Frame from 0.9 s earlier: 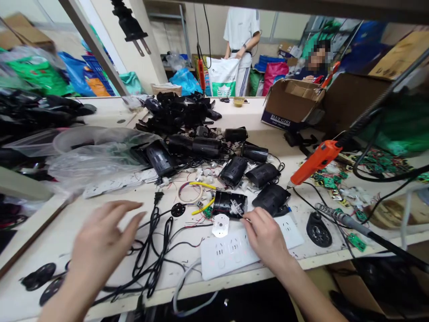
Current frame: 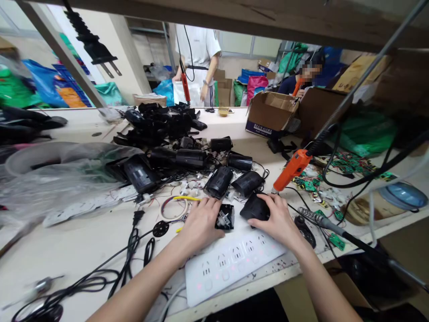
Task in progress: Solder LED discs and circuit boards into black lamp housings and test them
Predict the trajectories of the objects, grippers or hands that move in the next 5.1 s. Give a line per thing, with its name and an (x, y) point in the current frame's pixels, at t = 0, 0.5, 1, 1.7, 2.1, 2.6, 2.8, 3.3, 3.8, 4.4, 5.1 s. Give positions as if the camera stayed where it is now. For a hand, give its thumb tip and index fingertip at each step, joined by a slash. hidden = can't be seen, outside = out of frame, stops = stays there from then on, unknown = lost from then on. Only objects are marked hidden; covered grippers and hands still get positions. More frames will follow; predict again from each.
open black lamp housing with wiring: (222, 216) (199, 204) (155, 221) (197, 219) (205, 220) (194, 223) (191, 228) (189, 222) stops
black lamp housing: (255, 208) (238, 188) (186, 190) stops
small black block: hidden hidden (262, 211) (244, 219) (222, 234) (220, 236) (219, 236) (229, 220) (236, 222) (230, 217) hidden
round LED disc: (199, 237) (195, 234) hidden hidden (208, 223) (196, 223) (209, 223) (231, 225) stops
orange electric screwdriver: (292, 170) (292, 170) (292, 170) (292, 170) (292, 170) (292, 170) (292, 170) (292, 170) (289, 166) (254, 192) (242, 198)
left hand: (223, 230)/(223, 205) (203, 215)/(193, 197) (167, 228)/(152, 210) (203, 230)/(191, 207) (211, 229)/(200, 208) (200, 230)/(188, 212) (198, 234)/(186, 213) (228, 234)/(225, 213) (234, 238)/(231, 218) (231, 235)/(231, 227) (229, 235)/(231, 227)
right hand: (253, 219)/(258, 195) (236, 206)/(240, 177) (181, 208)/(180, 182) (243, 222)/(247, 206) (226, 223)/(221, 224) (209, 222)/(206, 229) (223, 226)/(219, 230) (247, 234)/(240, 242) (271, 170)/(280, 158) (300, 197)/(230, 189) (268, 194)/(224, 197)

